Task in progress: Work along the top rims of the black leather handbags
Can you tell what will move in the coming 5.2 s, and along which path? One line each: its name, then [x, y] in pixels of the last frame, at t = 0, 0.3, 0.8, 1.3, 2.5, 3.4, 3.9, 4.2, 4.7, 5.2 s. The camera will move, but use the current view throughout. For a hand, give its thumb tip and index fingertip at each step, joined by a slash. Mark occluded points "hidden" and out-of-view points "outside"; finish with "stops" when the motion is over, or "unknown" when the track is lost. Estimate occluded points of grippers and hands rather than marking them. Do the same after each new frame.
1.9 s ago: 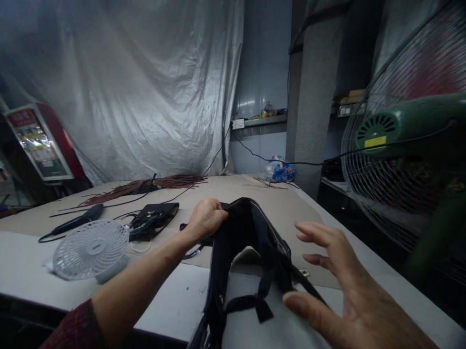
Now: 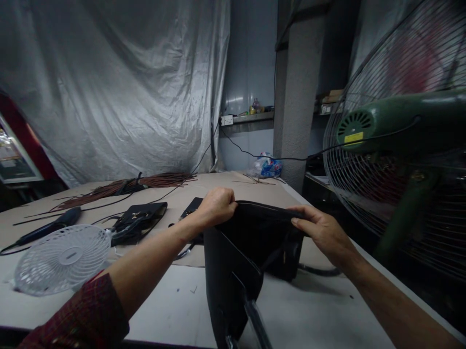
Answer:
black leather handbag: [248, 260] [247, 258] [245, 256] [244, 254] [257, 256] [259, 257] [257, 257] [257, 257] [257, 256] [256, 260]
left hand: [234, 204]/[232, 206] [234, 204]/[231, 207] [236, 204]/[232, 205] [236, 203]/[231, 204] [225, 222]/[224, 204] [225, 217]/[222, 209] stops
right hand: [292, 219]/[286, 210] [280, 212]/[278, 210] [280, 210]/[280, 213] [271, 207]/[271, 211] [260, 209]/[270, 216] [249, 211]/[244, 208] [241, 211]/[242, 209] [243, 209]/[243, 214] [245, 206]/[245, 210] [232, 214]/[231, 216]

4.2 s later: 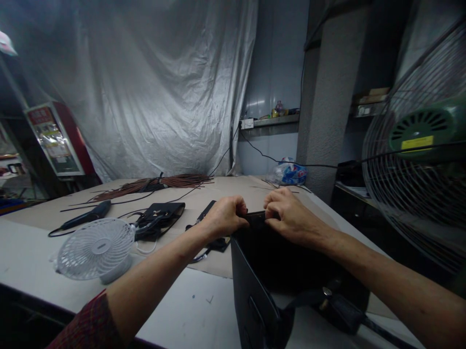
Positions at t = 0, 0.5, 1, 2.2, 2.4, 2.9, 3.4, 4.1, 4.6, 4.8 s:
left hand: [247, 225]/[244, 216] [248, 229]/[245, 214] [247, 228]/[246, 216] [255, 226]/[254, 213] [251, 223]/[254, 214] [255, 217]/[251, 217] [254, 216]/[250, 217] [247, 229]/[246, 216] [250, 222]/[254, 220] [252, 220]/[252, 219]
right hand: [270, 218]/[270, 223] [273, 215]/[273, 220] [257, 223]/[256, 225] [276, 192]/[277, 193] [290, 198]/[291, 200] [283, 218]/[282, 217] [270, 216]/[270, 221] [272, 219]/[279, 226] stops

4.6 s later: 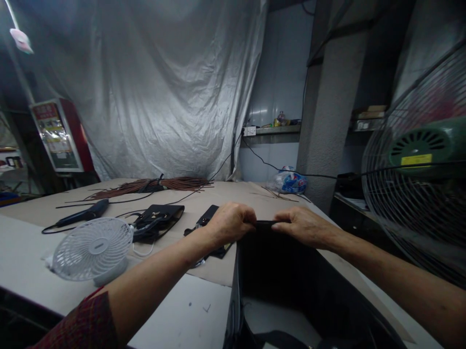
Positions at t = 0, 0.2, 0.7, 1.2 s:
right hand: [274, 227]/[282, 234] [274, 227]/[282, 235] [271, 228]/[264, 226] [261, 225]/[263, 230]

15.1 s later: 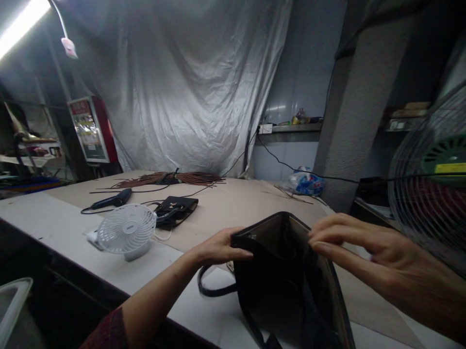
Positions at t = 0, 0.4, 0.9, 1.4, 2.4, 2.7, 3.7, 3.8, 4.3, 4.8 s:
black leather handbag: [288, 281] [285, 286] [292, 292] [292, 291] [295, 283] [295, 284] [298, 283] [297, 283] [294, 282] [292, 281]
left hand: [254, 259]/[260, 242] [253, 245]/[259, 237] [256, 246]/[260, 237] [256, 243]/[260, 242] [252, 238]/[257, 245] [251, 237]/[255, 245] [273, 232]/[277, 231] [273, 233]/[277, 232] [290, 228]/[288, 223] [286, 224]/[281, 222]
right hand: [320, 248]/[314, 252] [263, 241]/[270, 251] [265, 229]/[269, 238] [264, 230]/[270, 238] [284, 222]/[279, 219] [280, 222]/[277, 227] [297, 220]/[293, 221] [297, 220]/[295, 223] [292, 217]/[290, 220] [292, 223]/[293, 221]

